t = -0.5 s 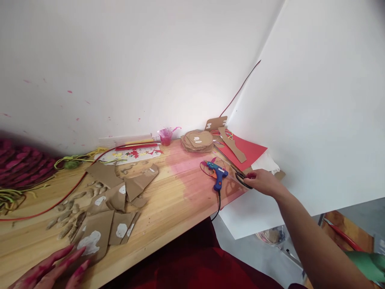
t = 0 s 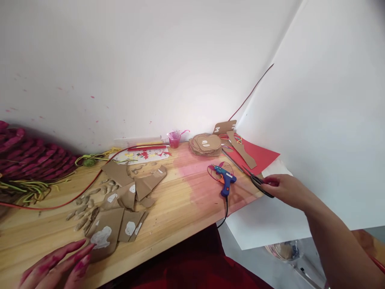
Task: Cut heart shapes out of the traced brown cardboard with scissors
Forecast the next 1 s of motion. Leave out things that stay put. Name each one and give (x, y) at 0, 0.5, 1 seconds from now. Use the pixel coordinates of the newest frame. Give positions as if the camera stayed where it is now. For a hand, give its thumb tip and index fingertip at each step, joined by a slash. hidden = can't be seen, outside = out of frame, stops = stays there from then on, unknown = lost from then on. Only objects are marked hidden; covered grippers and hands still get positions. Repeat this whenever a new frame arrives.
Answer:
black scissors: (257, 183) (194, 160) (188, 158)
right hand: (256, 186)/(262, 191) (191, 158)/(198, 160) (189, 161)/(191, 158)

